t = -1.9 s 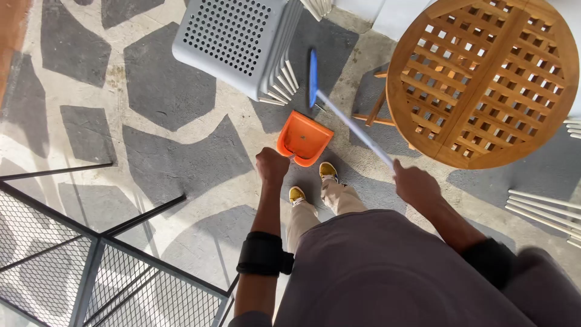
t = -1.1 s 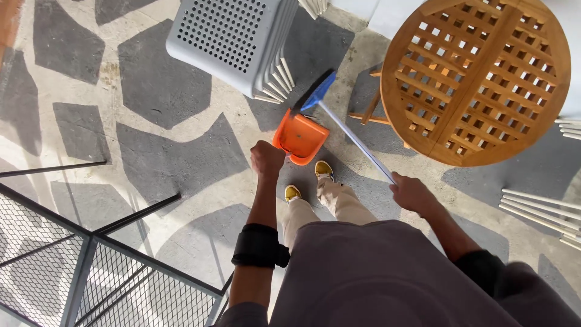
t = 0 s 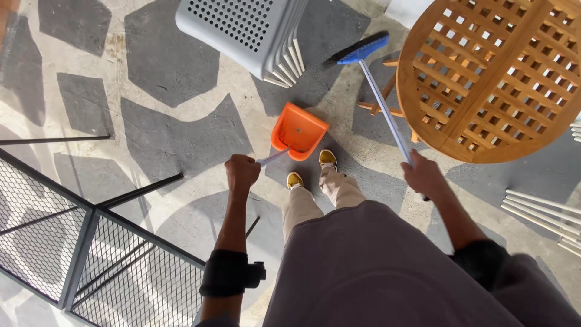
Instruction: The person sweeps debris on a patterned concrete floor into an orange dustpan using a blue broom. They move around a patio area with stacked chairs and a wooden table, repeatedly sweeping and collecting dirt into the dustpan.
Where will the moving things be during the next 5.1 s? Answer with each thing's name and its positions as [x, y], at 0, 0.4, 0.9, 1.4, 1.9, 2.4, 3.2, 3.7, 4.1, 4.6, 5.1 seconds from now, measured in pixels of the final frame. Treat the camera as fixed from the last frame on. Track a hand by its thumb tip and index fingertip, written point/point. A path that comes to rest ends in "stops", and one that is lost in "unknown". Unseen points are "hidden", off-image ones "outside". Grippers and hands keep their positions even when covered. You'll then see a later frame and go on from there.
orange long-handled dustpan: [299, 132] [286, 133] [271, 148] [226, 169] [213, 170] [203, 172] [94, 160] [63, 128] [66, 148] [70, 171] [68, 167]
blue broom with black bristles: [361, 51] [327, 122] [267, 120] [208, 100] [223, 180] [142, 111] [92, 115] [96, 98] [120, 104] [81, 84] [78, 125]
left hand: [255, 165]/[255, 166] [267, 159]/[265, 163] [238, 193]/[234, 193] [203, 200]/[201, 206] [222, 189]/[219, 196] [193, 210]/[193, 215] [96, 196]/[102, 201] [59, 173]/[64, 177] [56, 186]/[59, 191] [71, 190]/[75, 191] [67, 181]/[69, 183]
right hand: [401, 167]/[411, 154] [397, 220]/[393, 199] [383, 217]/[383, 188] [289, 171]/[286, 153] [332, 243]/[331, 223] [248, 174]/[243, 154] [123, 124]/[128, 123] [139, 103]/[132, 94] [201, 119]/[199, 105] [155, 105]/[156, 89] [137, 138]/[142, 127]

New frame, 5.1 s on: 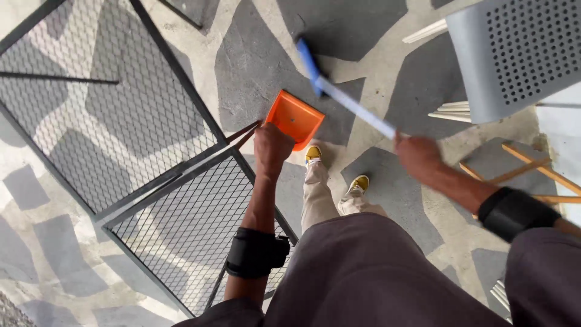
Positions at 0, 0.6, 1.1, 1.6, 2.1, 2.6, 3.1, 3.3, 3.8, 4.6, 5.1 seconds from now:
orange long-handled dustpan: [293, 120] [301, 123] [303, 127] [303, 138] [304, 148] [328, 156] [434, 193] [471, 220] [473, 252] [503, 258] [506, 258]
blue broom with black bristles: [310, 67] [314, 59] [288, 117] [325, 76] [306, 131] [354, 147] [466, 225] [482, 280] [455, 326] [536, 326] outside
left hand: [282, 135]/[279, 137] [280, 141]/[277, 132] [291, 133]/[277, 137] [274, 162]/[268, 158] [290, 163]/[282, 170] [266, 179]/[261, 177] [337, 216]/[337, 206] [373, 226]/[375, 208] [391, 253]/[389, 238] [434, 314]/[421, 314] outside
right hand: [398, 143]/[400, 131] [451, 143]/[455, 143] [398, 188]/[400, 184] [446, 180]/[451, 174] [388, 214]/[393, 211] [432, 268]/[436, 266] [405, 324]/outside outside outside outside outside

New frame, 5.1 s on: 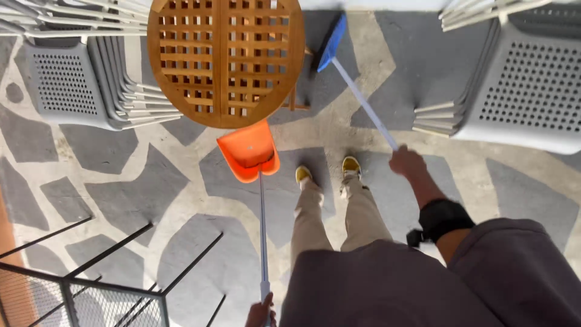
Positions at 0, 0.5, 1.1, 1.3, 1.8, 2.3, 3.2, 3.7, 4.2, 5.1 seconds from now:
orange long-handled dustpan: [250, 153] [262, 159] [271, 142] [273, 139] [287, 153] [300, 141] [295, 171] [278, 176] [266, 209] [268, 215]
blue broom with black bristles: [331, 44] [350, 46] [376, 88] [374, 90] [329, 72] [391, 124] [385, 97] [353, 159] [320, 163] [355, 164]
left hand: [273, 291]/[274, 304] [297, 293]/[301, 306] [293, 295]/[294, 308] [296, 294]/[299, 306] [299, 310]/[299, 324] [296, 284]/[296, 297] [291, 305]/[290, 319] [265, 293]/[264, 299] [260, 312]/[260, 316] [258, 324]/outside
right hand: [395, 153]/[404, 153] [430, 157]/[432, 170] [438, 216]/[440, 216] [453, 224]/[459, 240] [406, 156]/[414, 163] [460, 249]/[466, 259] [446, 217]/[452, 198] [431, 284]/[437, 268] [389, 276]/[395, 269] [436, 262]/[446, 262]

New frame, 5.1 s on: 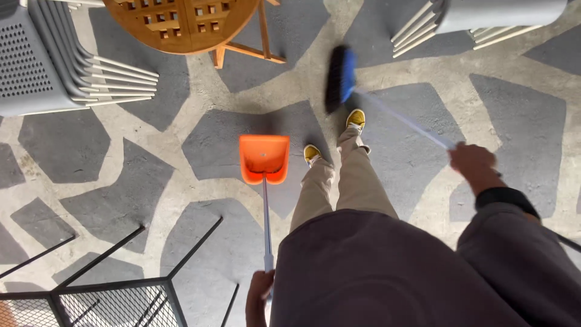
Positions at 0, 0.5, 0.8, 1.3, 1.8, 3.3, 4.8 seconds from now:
orange long-handled dustpan: [264, 159] [316, 121] [337, 114] [343, 128] [362, 130] [330, 188] [326, 230]
blue broom with black bristles: [344, 78] [401, 64] [374, 18] [378, 88] [374, 68] [361, 104] [335, 201]
left hand: [275, 272]/[274, 282] [290, 230]/[291, 232] [305, 235]/[305, 235] [325, 219]/[327, 224] [332, 208]/[330, 209] [312, 201]/[313, 206] [312, 229]/[314, 238]
right hand: [445, 152]/[455, 152] [484, 179]/[493, 184] [489, 145]/[495, 135] [463, 188]/[463, 176] [498, 157]/[502, 153] [432, 172]/[433, 164] [431, 245]/[434, 239]

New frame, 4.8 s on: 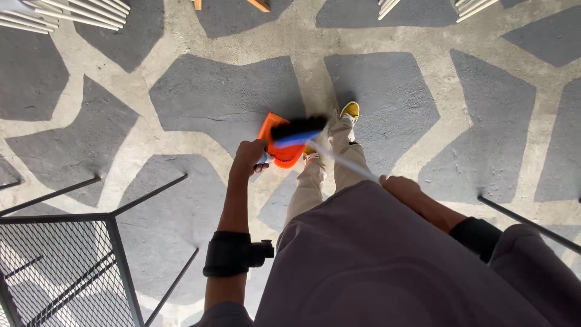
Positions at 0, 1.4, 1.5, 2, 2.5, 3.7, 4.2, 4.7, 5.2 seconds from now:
orange long-handled dustpan: [280, 148] [336, 123] [345, 125] [376, 166] [379, 191] [360, 227] [349, 238] [355, 225] [370, 213]
blue broom with black bristles: [298, 135] [382, 59] [374, 63] [371, 94] [349, 171] [342, 205] [340, 213] [369, 149] [337, 210]
left hand: [265, 145]/[267, 156] [301, 178]/[301, 186] [318, 188]/[321, 198] [356, 216]/[362, 223] [356, 192]/[359, 200] [351, 236]/[347, 245] [342, 264]/[344, 262] [354, 269]/[339, 256] [359, 247]/[347, 239]
right hand: [387, 183]/[391, 180] [444, 163]/[448, 156] [442, 159]/[444, 147] [447, 162]/[439, 144] [458, 203]/[445, 192] [449, 270]/[436, 252] [462, 298]/[453, 279] [440, 224]/[439, 207] [477, 255]/[464, 240]

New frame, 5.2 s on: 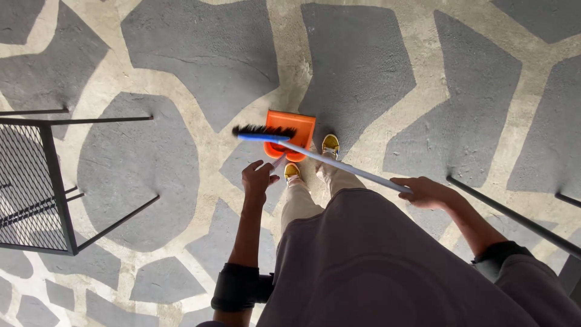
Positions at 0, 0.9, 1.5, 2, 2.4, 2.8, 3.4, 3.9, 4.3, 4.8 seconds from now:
orange long-handled dustpan: [290, 134] [291, 136] [269, 143] [254, 164] [207, 183] [185, 223] [143, 272] [171, 285] [207, 300] [179, 310]
blue broom with black bristles: [264, 136] [284, 112] [272, 117] [235, 136] [148, 149] [197, 154] [177, 166] [212, 199] [274, 204] [202, 227]
left hand: [271, 166]/[265, 161] [276, 147]/[272, 143] [278, 168]/[278, 175] [272, 198]/[275, 195] [234, 257]/[236, 246] [229, 315]/[229, 299] outside outside outside outside
right hand: [398, 195]/[392, 182] [391, 199]/[391, 212] [372, 198]/[379, 193] [374, 226]/[374, 221] [273, 182]/[279, 189] [307, 176]/[312, 166] [300, 203]/[311, 201] [308, 220]/[313, 211] [377, 272]/[387, 267] [311, 274]/[322, 269]

